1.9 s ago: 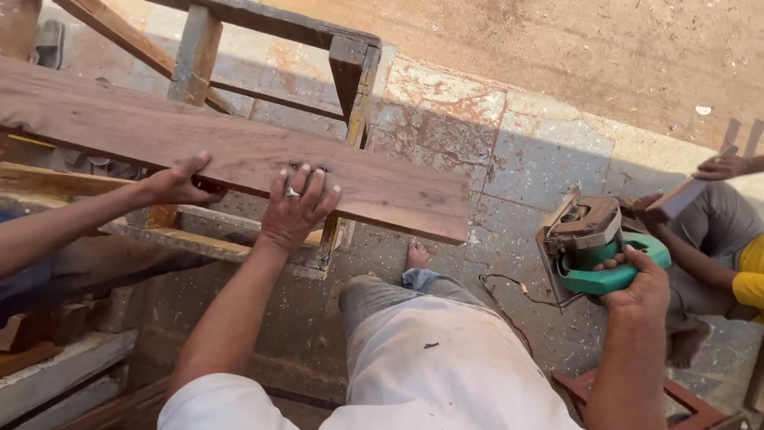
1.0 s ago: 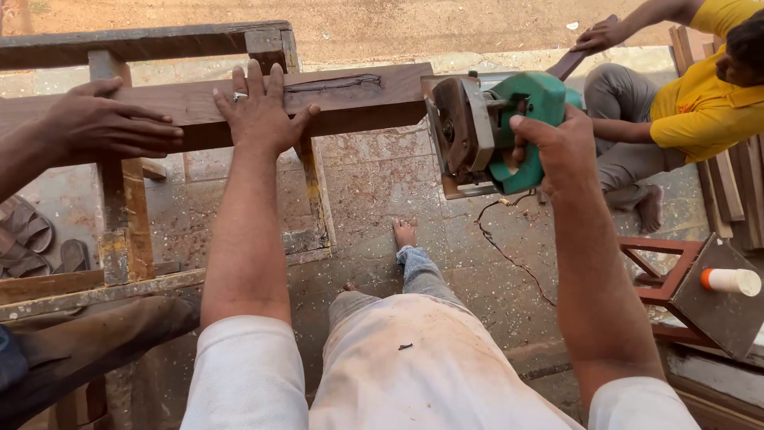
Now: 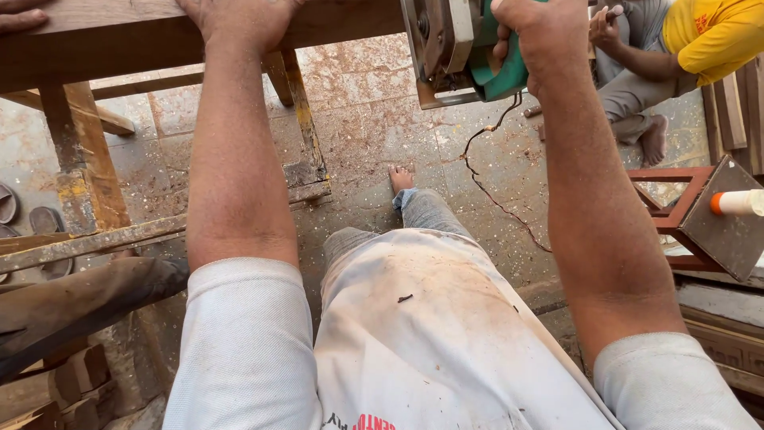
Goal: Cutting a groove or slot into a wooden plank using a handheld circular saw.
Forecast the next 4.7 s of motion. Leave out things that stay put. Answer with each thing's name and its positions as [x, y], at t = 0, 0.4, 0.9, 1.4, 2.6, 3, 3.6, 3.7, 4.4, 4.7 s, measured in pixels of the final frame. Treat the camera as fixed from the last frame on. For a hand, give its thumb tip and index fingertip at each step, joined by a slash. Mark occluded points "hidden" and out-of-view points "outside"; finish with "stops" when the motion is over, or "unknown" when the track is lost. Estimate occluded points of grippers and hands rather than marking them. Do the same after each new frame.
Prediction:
green handheld circular saw: [466, 45] [475, 43] [466, 32] [467, 15] outside outside outside outside outside outside
long brown wooden plank: [155, 33] [148, 36] [140, 42] hidden [116, 40] [104, 63] [77, 120] [90, 117] [149, 69] [147, 66]
right hand: [499, 9]/[506, 8] outside/[520, 2] outside outside outside outside outside outside outside outside

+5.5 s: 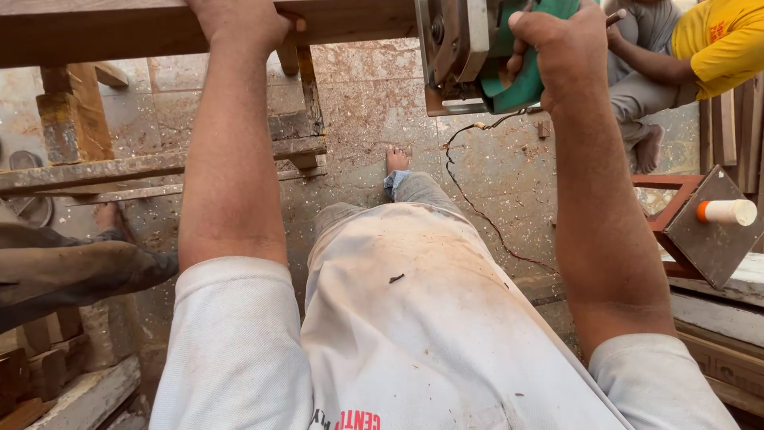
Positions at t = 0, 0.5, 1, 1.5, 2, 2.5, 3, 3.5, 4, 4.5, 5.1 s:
green handheld circular saw: [487, 50] [485, 50] [484, 39] [484, 31] outside outside outside outside outside outside [467, 77]
long brown wooden plank: [155, 27] [156, 29] [151, 36] [149, 37] [139, 43] [85, 94] [167, 165] [179, 188] [185, 171] [174, 139] [270, 153]
left hand: [300, 29]/[254, 9] [290, 18]/[287, 23] [306, 25]/[259, 14] [311, 40]/outside [313, 62]/outside [322, 119]/[246, 39] [359, 146]/[343, 105] [396, 173]/[342, 194] [371, 174]/[337, 190] [337, 165]/[305, 180] [489, 290]/[482, 301]
right hand: [518, 20]/[526, 17] [520, 18]/[527, 11] outside outside outside outside outside outside outside outside [480, 43]/[463, 30]

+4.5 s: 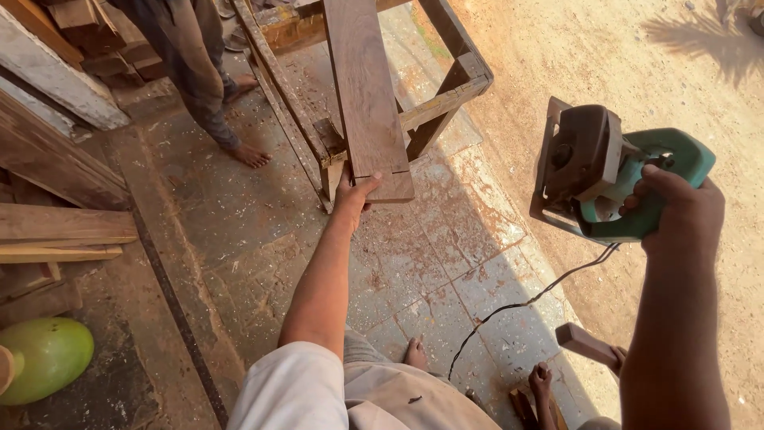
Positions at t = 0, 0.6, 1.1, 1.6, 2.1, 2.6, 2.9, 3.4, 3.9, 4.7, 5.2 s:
green handheld circular saw: [612, 176] [473, 218] [404, 202] [408, 201] [402, 199] [400, 191] [396, 190] [403, 182] [423, 233] [421, 197] [422, 191]
long brown wooden plank: [361, 60] [366, 140] stops
left hand: [377, 174]/[358, 162] [297, 392]/[282, 394] outside/[295, 428] [293, 425]/[284, 422] [295, 429]/[286, 427] [295, 428]/[287, 426] [295, 427]/[287, 425] [293, 427]/[285, 425] [292, 422]/[283, 419] [294, 425]/[287, 422] [297, 428]/[288, 426]
right hand: [651, 172]/[655, 165] [498, 210]/[502, 200] [415, 194]/[421, 187] [421, 194]/[425, 191] [421, 186]/[429, 181] [420, 176]/[427, 173] [416, 173]/[425, 170] [420, 170]/[427, 167] [440, 226]/[446, 214] [437, 187]/[444, 180] [437, 178]/[442, 174]

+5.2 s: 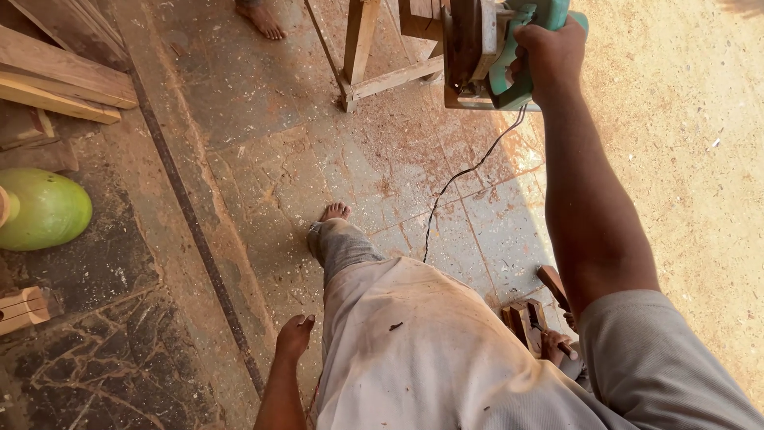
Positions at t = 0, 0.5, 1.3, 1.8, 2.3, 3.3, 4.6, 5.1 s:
green handheld circular saw: [497, 50] [491, 47] [496, 35] [510, 154] [515, 235] [518, 231] [507, 93] [496, 66]
left hand: [312, 315]/[301, 315] [315, 312]/[304, 313] [315, 309]/[304, 309] [305, 294]/[294, 293] [308, 272]/[293, 266] [306, 276]/[290, 269] [311, 300]/[300, 300] [316, 331]/[304, 332]
right hand: [519, 33]/[524, 30] [515, 29]/[521, 25] [517, 25]/[521, 19] [535, 146]/[538, 145] [542, 225]/[541, 227] [544, 225]/[542, 226] [527, 82]/[531, 77] [519, 44]/[523, 48]

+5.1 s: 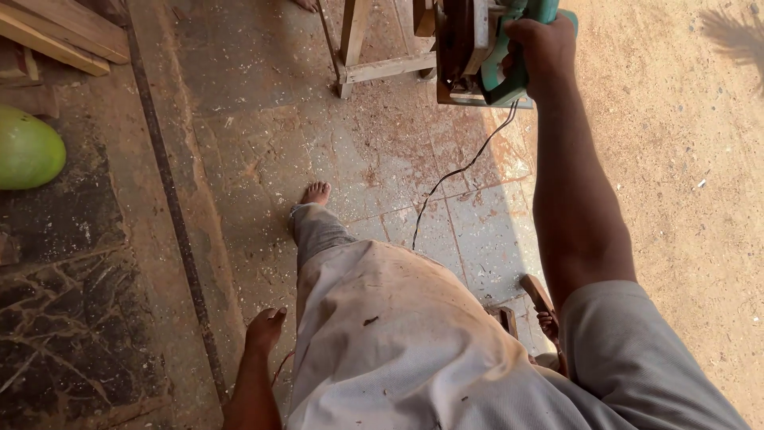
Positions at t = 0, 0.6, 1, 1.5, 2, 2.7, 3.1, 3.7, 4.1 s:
green handheld circular saw: [487, 48] [489, 51] [486, 55] [488, 53] [490, 45] [507, 100] [517, 73] [506, 58] [507, 53]
right hand: [511, 27]/[515, 31] [521, 24]/[526, 28] [516, 30]/[521, 32] [520, 30]/[524, 31] [520, 23]/[524, 23] [532, 87]/[537, 82] [540, 62]/[544, 57] [528, 48]/[531, 45] [529, 37]/[534, 32]

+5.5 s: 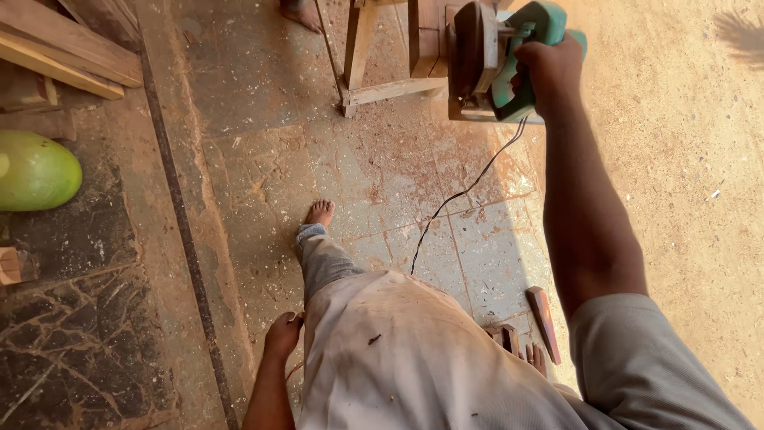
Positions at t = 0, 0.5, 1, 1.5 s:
green handheld circular saw: [501, 62] [490, 187] [475, 242] [429, 278]
right hand: [519, 54]/[523, 52] [513, 176]/[512, 179] [510, 235]/[504, 239] [442, 285]/[452, 282]

